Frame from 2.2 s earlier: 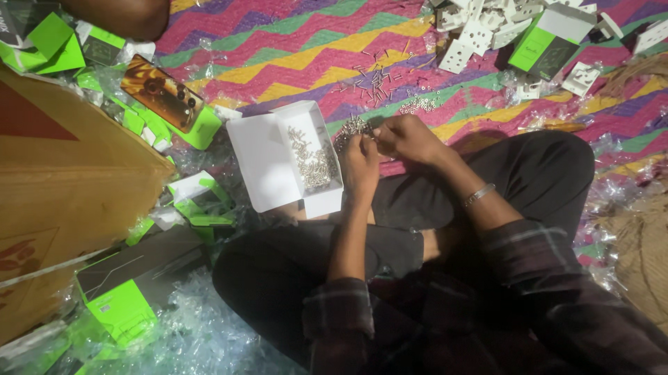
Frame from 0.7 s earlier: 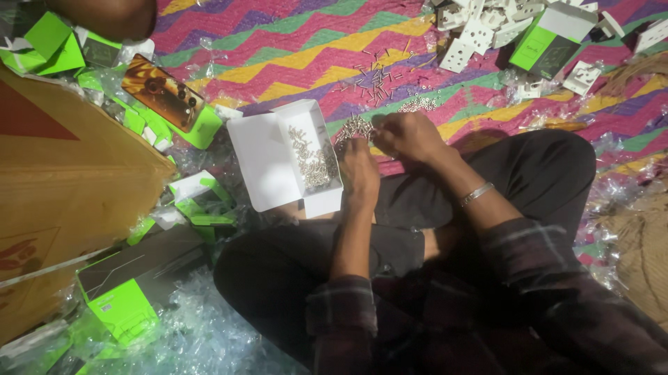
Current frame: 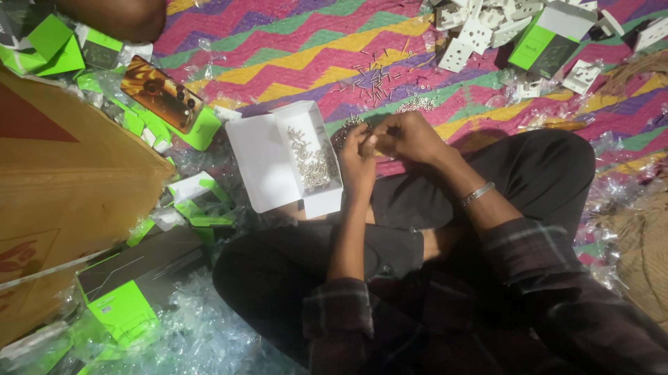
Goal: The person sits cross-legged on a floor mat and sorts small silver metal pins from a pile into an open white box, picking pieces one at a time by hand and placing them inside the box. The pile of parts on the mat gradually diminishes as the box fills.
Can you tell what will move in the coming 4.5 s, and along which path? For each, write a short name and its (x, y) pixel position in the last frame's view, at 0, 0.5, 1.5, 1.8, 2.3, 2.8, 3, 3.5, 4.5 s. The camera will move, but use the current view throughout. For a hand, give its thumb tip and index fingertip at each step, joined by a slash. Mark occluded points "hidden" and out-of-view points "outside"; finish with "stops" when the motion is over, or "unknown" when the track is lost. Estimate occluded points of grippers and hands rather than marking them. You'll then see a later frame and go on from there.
left hand: (372, 138)/(366, 125) (370, 137)/(369, 137) (378, 145)/(377, 140) (377, 142)/(376, 140) (368, 132)/(376, 146) (373, 135)/(374, 135) (370, 135)/(377, 138) (375, 139)/(374, 142) (363, 153)/(359, 142)
right hand: (376, 142)/(377, 140) (383, 141)/(376, 130) (388, 135)/(382, 132) (382, 130)/(387, 135) (375, 138)/(378, 142) (378, 130)/(379, 136) (378, 137)/(379, 138) (386, 138)/(380, 126) (384, 135)/(384, 129)

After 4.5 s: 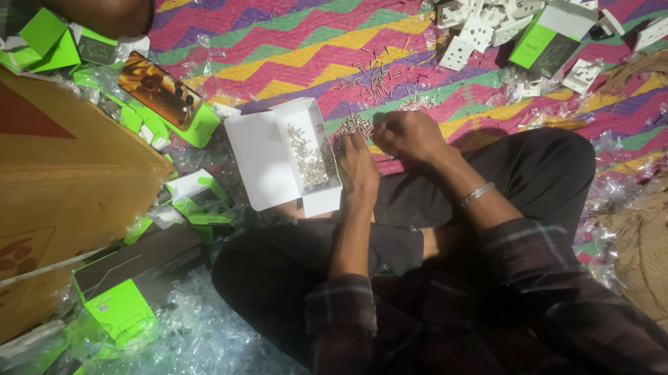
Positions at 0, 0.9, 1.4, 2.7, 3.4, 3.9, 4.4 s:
left hand: (362, 151)/(358, 141) (371, 135)/(374, 134) (372, 138)/(372, 135) (371, 131)/(373, 138) (373, 134)/(372, 141) (364, 140)/(358, 130) (361, 151)/(359, 139)
right hand: (384, 133)/(383, 128) (380, 140)/(373, 137) (382, 146)/(376, 130) (381, 138)/(376, 136) (393, 119)/(398, 114) (387, 120)/(387, 106) (382, 141)/(378, 135)

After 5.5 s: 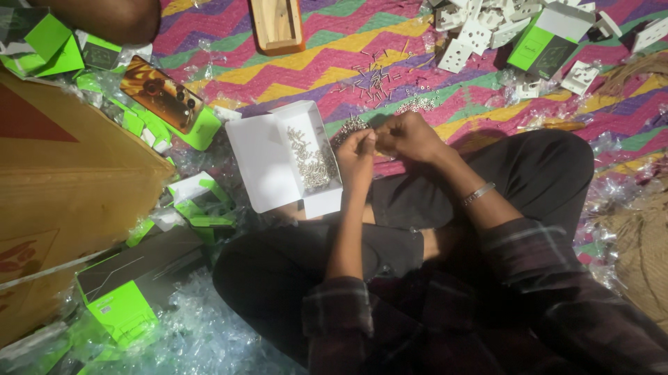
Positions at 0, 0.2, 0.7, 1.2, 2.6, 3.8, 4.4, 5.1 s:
left hand: (373, 132)/(373, 128) (373, 138)/(372, 135) (374, 140)/(374, 136) (372, 143)/(371, 138) (364, 137)/(368, 143) (360, 138)/(357, 137) (373, 140)/(372, 138) (371, 142)/(371, 138)
right hand: (377, 140)/(382, 143) (381, 142)/(381, 135) (382, 135)/(386, 135) (386, 137)/(380, 133) (393, 119)/(396, 113) (379, 134)/(382, 132) (377, 144)/(376, 129) (384, 141)/(383, 133)

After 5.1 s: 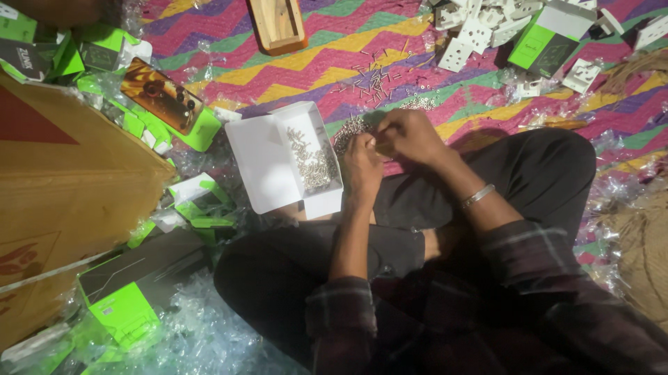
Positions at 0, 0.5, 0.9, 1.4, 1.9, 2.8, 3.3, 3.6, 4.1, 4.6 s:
right hand: (385, 141)/(383, 133) (380, 146)/(375, 143) (379, 141)/(378, 140) (398, 119)/(403, 112) (386, 154)/(385, 143) (380, 141)/(379, 133) (377, 142)/(376, 137) (379, 145)/(373, 132) (389, 129)/(381, 127) (378, 140)/(375, 142)

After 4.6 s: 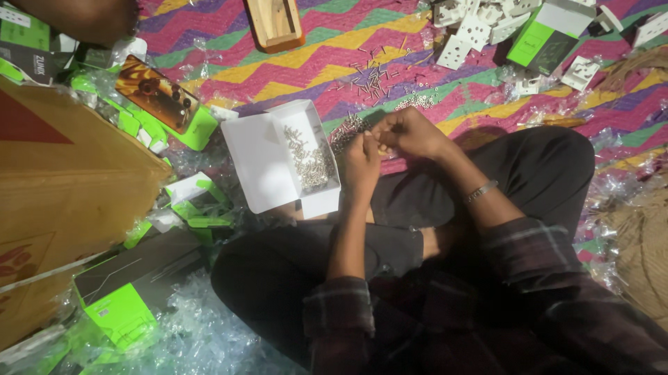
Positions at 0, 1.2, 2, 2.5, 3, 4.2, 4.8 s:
left hand: (370, 132)/(377, 140) (367, 130)/(370, 150) (377, 134)/(375, 136) outside outside (378, 144)/(377, 140) (371, 140)/(371, 138)
right hand: (376, 138)/(373, 140) (395, 120)/(393, 113) (385, 117)/(385, 110) (370, 145)/(367, 132) (375, 143)/(371, 134) (379, 145)/(376, 133) (378, 136)/(379, 138)

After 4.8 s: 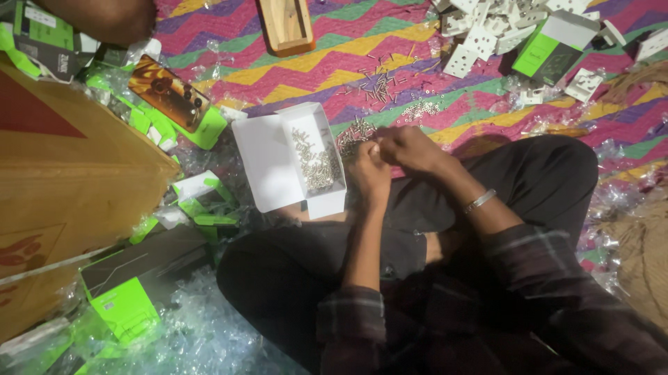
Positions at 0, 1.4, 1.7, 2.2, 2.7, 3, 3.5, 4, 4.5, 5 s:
left hand: (376, 146)/(376, 143) (366, 156)/(362, 141) (365, 150)/(362, 138) (368, 141)/(365, 135) (373, 138)/(374, 136) (376, 139)/(375, 136) (378, 142)/(376, 139) (377, 142)/(376, 139) (377, 142)/(376, 140) (369, 144)/(373, 146)
right hand: (383, 141)/(383, 144) (382, 143)/(381, 137) (380, 151)/(377, 139) (374, 146)/(378, 138) (375, 143)/(367, 137) (378, 142)/(374, 138) (392, 135)/(385, 130) (394, 131)/(387, 130) (380, 133)/(383, 139) (394, 126)/(397, 126)

